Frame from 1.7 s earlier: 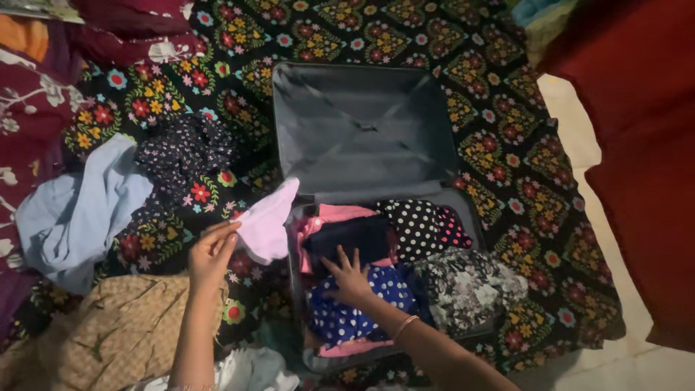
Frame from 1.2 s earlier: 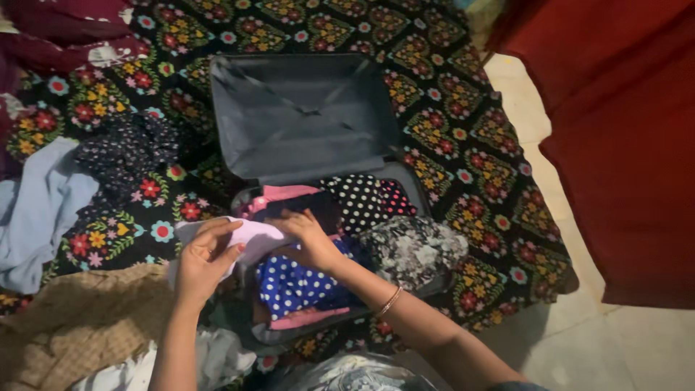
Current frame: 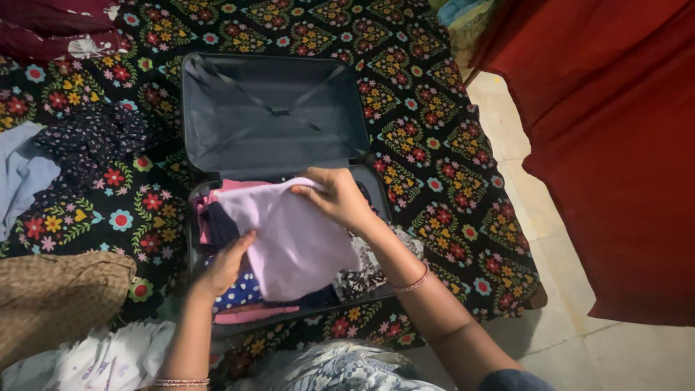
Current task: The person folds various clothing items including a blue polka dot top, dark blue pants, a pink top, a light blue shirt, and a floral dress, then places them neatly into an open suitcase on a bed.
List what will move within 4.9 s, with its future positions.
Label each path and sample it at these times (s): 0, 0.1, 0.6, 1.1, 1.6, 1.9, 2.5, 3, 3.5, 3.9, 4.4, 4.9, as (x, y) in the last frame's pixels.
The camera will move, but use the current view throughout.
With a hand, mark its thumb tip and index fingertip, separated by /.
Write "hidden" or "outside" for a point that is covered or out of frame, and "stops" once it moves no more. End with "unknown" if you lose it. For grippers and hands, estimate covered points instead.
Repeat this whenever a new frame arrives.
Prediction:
lilac T-shirt with bicycle print: (291, 237) (291, 228) (273, 237) (280, 234) (291, 209) (292, 209) (292, 212) (274, 226) (270, 219) (278, 207) (280, 219) (289, 214)
left hand: (244, 244)/(251, 231) (237, 229)/(244, 222) (260, 228)/(256, 206) (273, 237)/(275, 214) (282, 215)/(285, 214) (283, 213)/(288, 215) (244, 194)/(228, 180) (165, 199)/(178, 183) (160, 229)/(159, 223) (238, 202)/(243, 197) (275, 209)/(280, 184) (250, 203)/(242, 170)
right hand: (294, 193)/(300, 188) (295, 192)/(303, 183) (306, 287)/(288, 273) (305, 227)/(313, 210) (289, 231)/(288, 220) (290, 228)/(298, 222) (364, 153)/(369, 150) (362, 182)/(363, 162) (374, 181)/(378, 182) (318, 177)/(323, 181) (291, 213)/(285, 172) (327, 178)/(313, 173)

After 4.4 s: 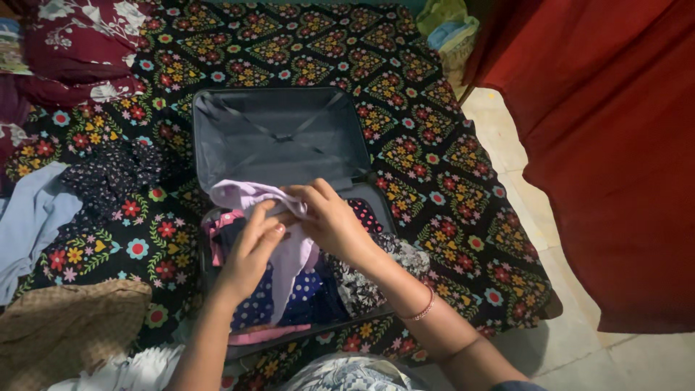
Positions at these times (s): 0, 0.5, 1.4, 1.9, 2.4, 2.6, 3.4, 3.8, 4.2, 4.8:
lilac T-shirt with bicycle print: (285, 234) (292, 228) (298, 257) (290, 233) (261, 207) (258, 250) (265, 280) (272, 282) stops
left hand: (279, 224)/(284, 201) (256, 220)/(247, 189) (288, 243)/(309, 235) (245, 240)/(265, 232) (244, 226)/(233, 218) (239, 283)/(232, 274) (259, 303)/(239, 265) (284, 326)/(274, 285) (275, 318)/(283, 287) (278, 315)/(284, 286)
right hand: (294, 227)/(287, 189) (326, 192)/(312, 188) (333, 183)/(323, 170) (317, 205)/(313, 193) (304, 220)/(295, 207) (304, 264)/(300, 260) (284, 294)/(273, 258) (288, 317)/(267, 279) (292, 315)/(271, 276) (293, 317)/(273, 279)

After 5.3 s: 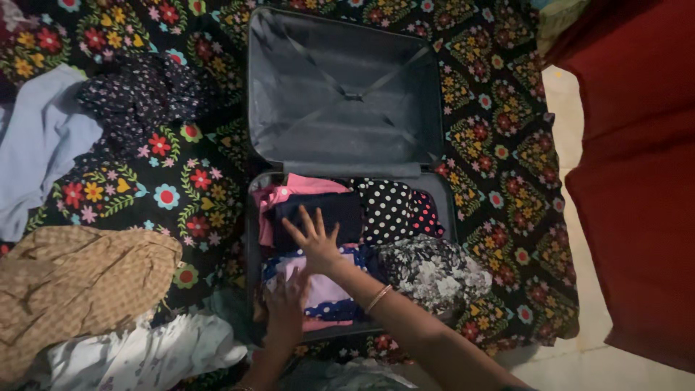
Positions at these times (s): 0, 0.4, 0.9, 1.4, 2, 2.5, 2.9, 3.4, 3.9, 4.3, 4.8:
light blue pants: (43, 141) (43, 141) (43, 141) (43, 141) (41, 158) (165, 252) (161, 255) (190, 253) (375, 310) (365, 189) (301, 229)
dark garment with small floral print: (141, 104) (141, 104) (141, 104) (141, 104) (137, 84) (218, 220) (234, 361) stops
left hand: (303, 303)/(307, 276) (284, 296)/(293, 277) (192, 216)/(178, 196) (159, 141)/(145, 127) (156, 160)/(156, 156) (254, 316)/(255, 311) (242, 285)/(219, 250) (134, 203)/(103, 170) outside/(140, 264) unknown
right hand: (300, 278)/(287, 223) (302, 289)/(287, 224) (303, 295)/(300, 228) (309, 294)/(310, 232) (313, 294)/(316, 234) (305, 294)/(306, 228) (303, 291)/(298, 228) (300, 286)/(295, 260) (285, 322)/(303, 243) (266, 327)/(278, 269) (349, 266)/(351, 252)

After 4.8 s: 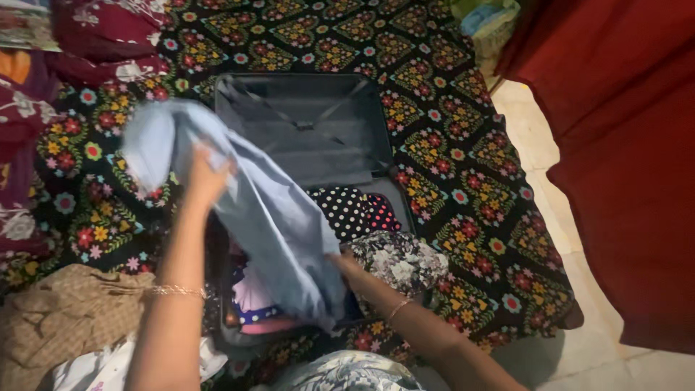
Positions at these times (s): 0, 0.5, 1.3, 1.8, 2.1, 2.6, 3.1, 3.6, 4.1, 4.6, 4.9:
light blue pants: (255, 212) (257, 217) (253, 198) (244, 196) (271, 200) (323, 184) (336, 173) (334, 156) (402, 160) (375, 149) (360, 166)
left hand: (235, 164)/(210, 139) (302, 290)/(322, 258) (271, 217)/(274, 209) (297, 224)/(292, 205) (274, 227)/(271, 206) (249, 214)/(232, 204) (229, 213)/(217, 195) (192, 170)/(187, 166) (250, 200)/(250, 186) (229, 162)/(227, 151) (228, 170)/(221, 158)
right hand: (324, 258)/(330, 249) (327, 254)/(334, 240) (326, 222)/(343, 179) (326, 233)/(311, 194) (356, 209)/(338, 193) (397, 176)/(407, 159) (462, 143)/(476, 125) (467, 136)/(492, 121) (529, 126)/(559, 123) (499, 138)/(531, 134) (501, 184)/(510, 168)

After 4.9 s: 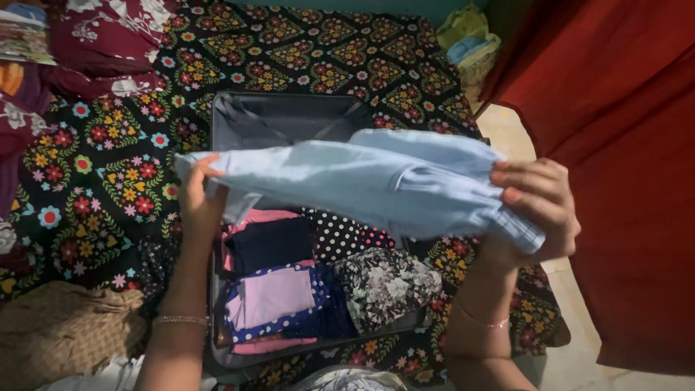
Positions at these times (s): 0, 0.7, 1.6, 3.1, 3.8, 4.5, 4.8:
light blue pants: (364, 187) (280, 244) (287, 222) (289, 252) (279, 309) (273, 261) (269, 265)
left hand: (227, 187)/(221, 176) (301, 286)/(311, 280) (267, 237)/(268, 223) (279, 232)/(273, 226) (191, 212)/(222, 194) (253, 252)/(273, 250) (251, 256)/(271, 258)
right hand: (498, 206)/(506, 191) (309, 202)/(284, 176) (342, 216)/(343, 197) (318, 236)/(322, 197) (275, 300)/(273, 281) (327, 211)/(334, 188) (325, 238)/(336, 185)

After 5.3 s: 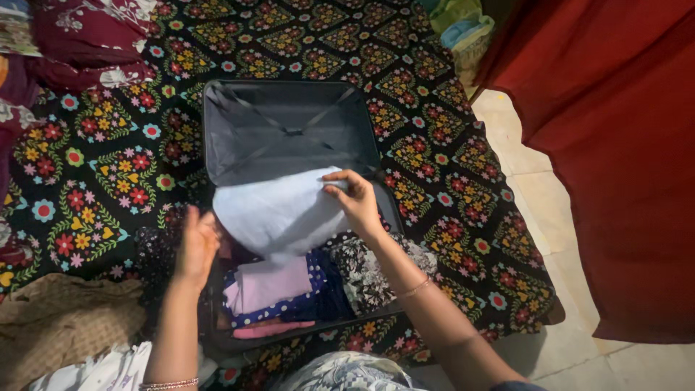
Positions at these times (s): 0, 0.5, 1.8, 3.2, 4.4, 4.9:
light blue pants: (280, 212) (282, 271) (286, 250) (375, 212) (371, 216) (368, 215)
left hand: (195, 206)/(236, 204) (254, 300)/(254, 286) (268, 257)/(241, 254) (283, 319)/(286, 277) (285, 322)/(288, 278) (286, 312)/(288, 272)
right hand: (323, 189)/(324, 179) (329, 289)/(319, 281) (296, 265)/(292, 230) (355, 248)/(365, 214) (350, 242)/(351, 200) (349, 234)/(355, 205)

